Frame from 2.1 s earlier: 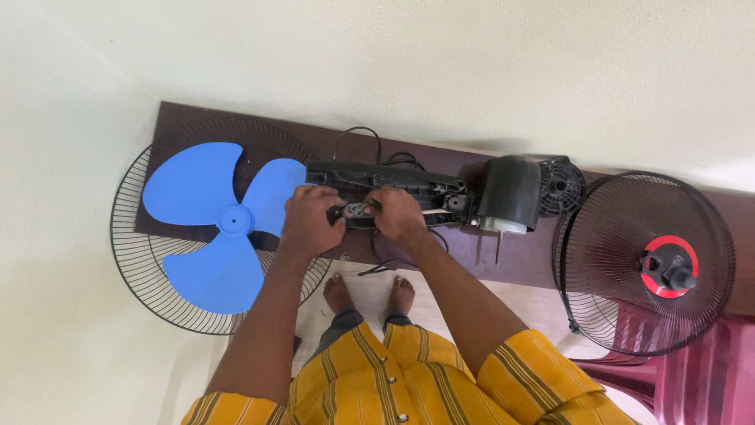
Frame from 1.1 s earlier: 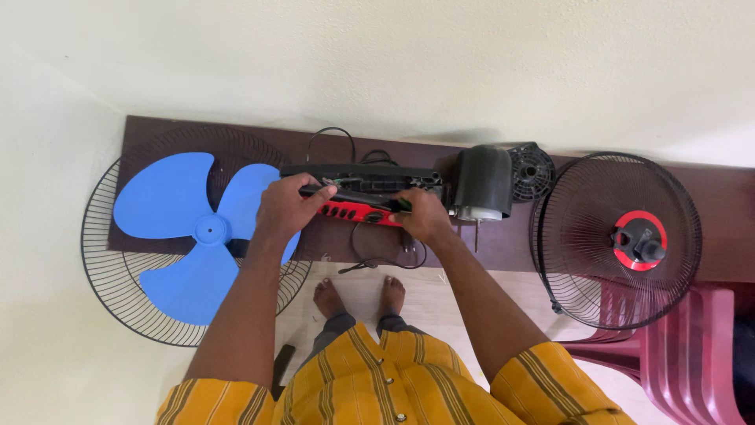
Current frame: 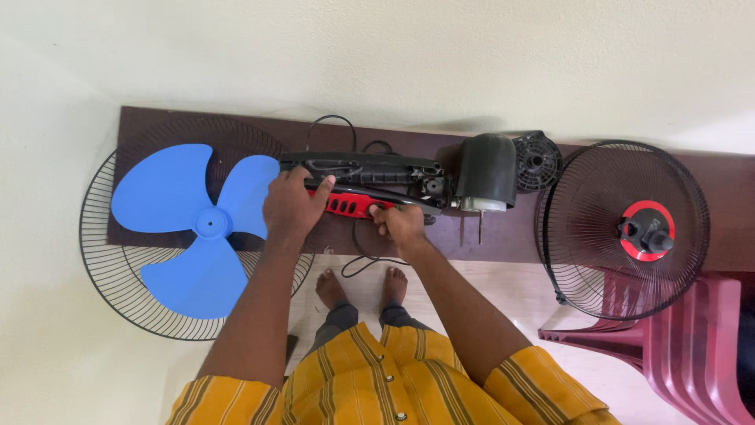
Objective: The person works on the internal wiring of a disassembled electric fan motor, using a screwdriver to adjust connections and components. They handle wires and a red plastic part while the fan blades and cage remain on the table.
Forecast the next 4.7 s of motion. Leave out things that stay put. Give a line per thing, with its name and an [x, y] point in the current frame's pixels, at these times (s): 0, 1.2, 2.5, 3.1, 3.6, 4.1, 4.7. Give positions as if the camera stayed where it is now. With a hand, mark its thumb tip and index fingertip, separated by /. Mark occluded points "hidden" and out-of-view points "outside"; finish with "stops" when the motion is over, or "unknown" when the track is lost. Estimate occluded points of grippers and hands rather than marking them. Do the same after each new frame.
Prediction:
left hand: [332, 182]/[310, 180] [324, 205]/[321, 174] [295, 183]/[289, 167] [296, 182]/[290, 167] [307, 184]/[297, 167] [302, 180]/[291, 165] [316, 183]/[306, 163]
right hand: [373, 209]/[378, 217] [380, 222]/[390, 185] [384, 231]/[392, 179] [382, 227]/[390, 174] [384, 222]/[390, 171] [390, 219]/[399, 176] [388, 230]/[395, 180]

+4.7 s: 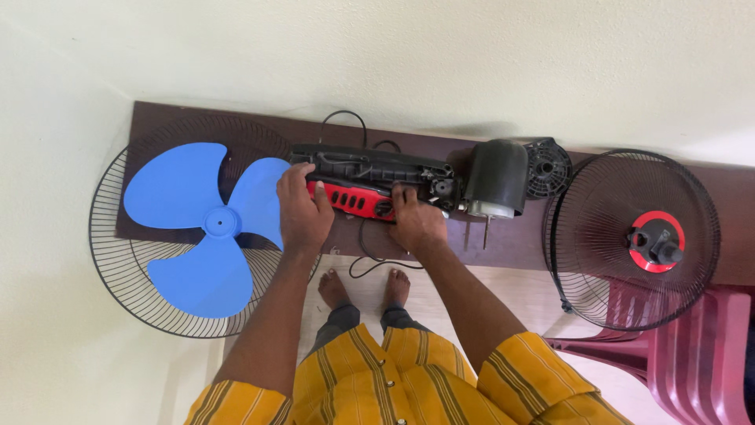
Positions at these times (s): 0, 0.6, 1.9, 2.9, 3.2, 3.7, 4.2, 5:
green and yellow screwdriver: hidden hidden hidden hidden [436, 161] [435, 171] [388, 159] [341, 140]
left hand: [321, 185]/[311, 166] [338, 203]/[350, 173] [336, 209]/[341, 175] [336, 216]/[341, 166] [337, 219]/[342, 165] [335, 217]/[343, 167] [334, 212]/[344, 169] [347, 192]/[326, 165]
right hand: [392, 234]/[400, 183] [391, 232]/[402, 182] [441, 179]/[433, 158] [431, 165]/[431, 159] [438, 167]/[435, 161] [436, 139]/[433, 152] [411, 140]/[415, 142] [356, 131]/[363, 136]

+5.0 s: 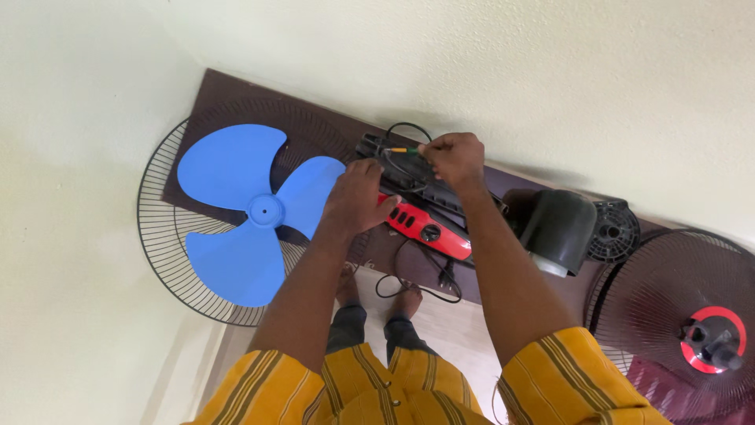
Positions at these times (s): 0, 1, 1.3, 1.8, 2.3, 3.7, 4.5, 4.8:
green and yellow screwdriver: [399, 150] [448, 166] [488, 174] [498, 219] [500, 214] hidden [433, 237] [446, 231]
left hand: [393, 202]/[378, 170] [406, 235]/[410, 184] [406, 220]/[427, 196] [411, 212]/[424, 192] [399, 233]/[418, 186] [415, 240]/[408, 216] [392, 224]/[389, 212] [389, 225]/[385, 217]
right hand: [416, 144]/[421, 150] [466, 145]/[475, 152] [504, 156]/[508, 163] [481, 219]/[486, 224] [489, 221]/[491, 215] [444, 271]/[472, 257] [413, 242]/[428, 236] [433, 228]/[442, 219]

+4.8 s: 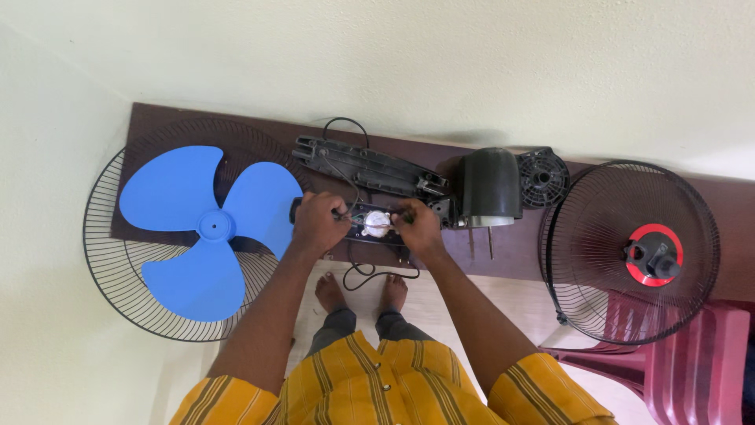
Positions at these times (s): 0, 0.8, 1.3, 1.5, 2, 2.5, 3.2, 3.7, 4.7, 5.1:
green and yellow screwdriver: [405, 217] [408, 192] [374, 213] [370, 212] [368, 205] [368, 212] [373, 210] [372, 216] [388, 213] [393, 212]
left hand: [347, 222]/[341, 215] [361, 220]/[347, 209] [355, 221]/[350, 216] [355, 221]/[350, 214] [353, 221]/[345, 205] [338, 201]/[338, 197] [350, 205]/[347, 192] [352, 200]/[347, 191] [353, 197]/[349, 194] [358, 208]/[349, 196]
right hand: [392, 217]/[400, 206] [397, 192]/[398, 197] [365, 221]/[367, 214] [363, 221]/[366, 217] [361, 212]/[366, 205] [354, 209]/[358, 207] [364, 215]/[370, 206] [365, 220]/[367, 211] [361, 215]/[357, 209] [375, 219]/[386, 206]

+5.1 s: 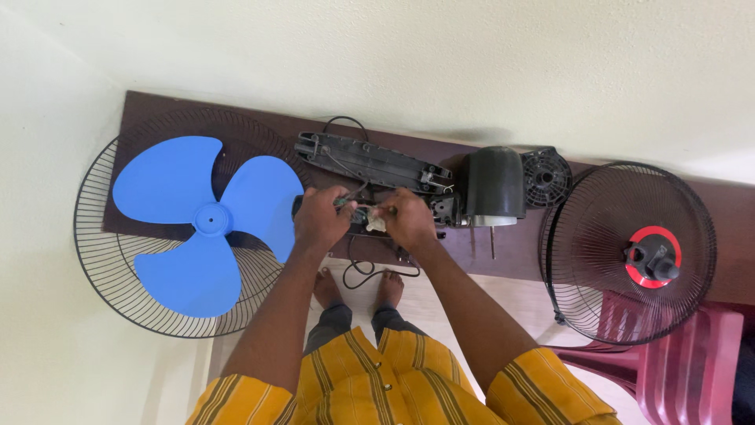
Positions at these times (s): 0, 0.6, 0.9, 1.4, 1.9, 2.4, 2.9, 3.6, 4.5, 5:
green and yellow screwdriver: [389, 211] [383, 213] [380, 214] [374, 216] [384, 202] [389, 213] [409, 213] [403, 223] stops
left hand: [353, 207]/[345, 195] [356, 220]/[345, 210] [358, 223]/[349, 211] [352, 219]/[347, 215] [353, 221]/[347, 215] [358, 214]/[346, 213] [359, 214]/[345, 197] [377, 228]/[373, 212] [373, 230]/[369, 219] [373, 228]/[371, 219]
right hand: [370, 218]/[382, 205] [372, 228]/[378, 204] [372, 240]/[375, 208] [364, 222]/[362, 214] [376, 201]/[378, 202] [381, 226]/[384, 211] [398, 214]/[399, 212] [401, 227]/[401, 219] [395, 219]/[395, 216] [401, 233]/[407, 224]

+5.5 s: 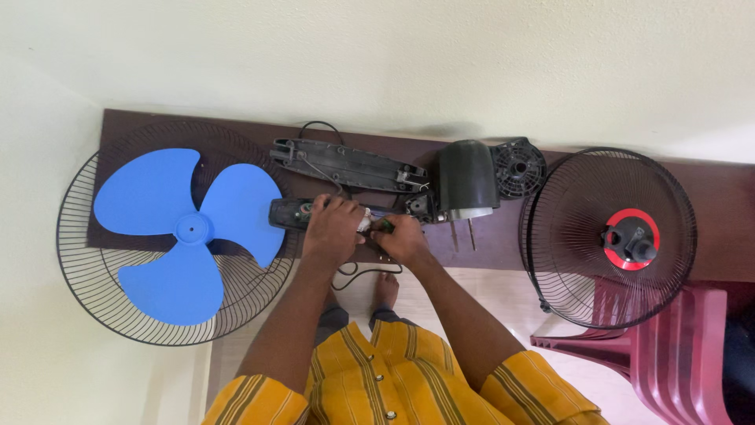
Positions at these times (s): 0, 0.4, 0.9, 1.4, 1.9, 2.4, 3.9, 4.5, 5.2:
green and yellow screwdriver: [381, 226] [382, 220] [382, 222] [415, 197] [366, 197] [362, 195] [354, 209] [322, 218] [327, 208]
left hand: [362, 242]/[362, 211] [359, 243]/[362, 208] [358, 245]/[361, 212] [354, 247]/[358, 215] [350, 246]/[342, 193] [342, 241]/[320, 193] [301, 224]/[309, 206] [297, 225]/[303, 202] [318, 216]/[312, 207]
right hand: [373, 234]/[377, 227] [367, 228]/[372, 232] [377, 228]/[383, 230] [407, 194]/[405, 206] [385, 198]/[388, 203] [380, 196]/[384, 205] [351, 188]/[350, 201] [316, 220]/[318, 208] [323, 212]/[322, 205]

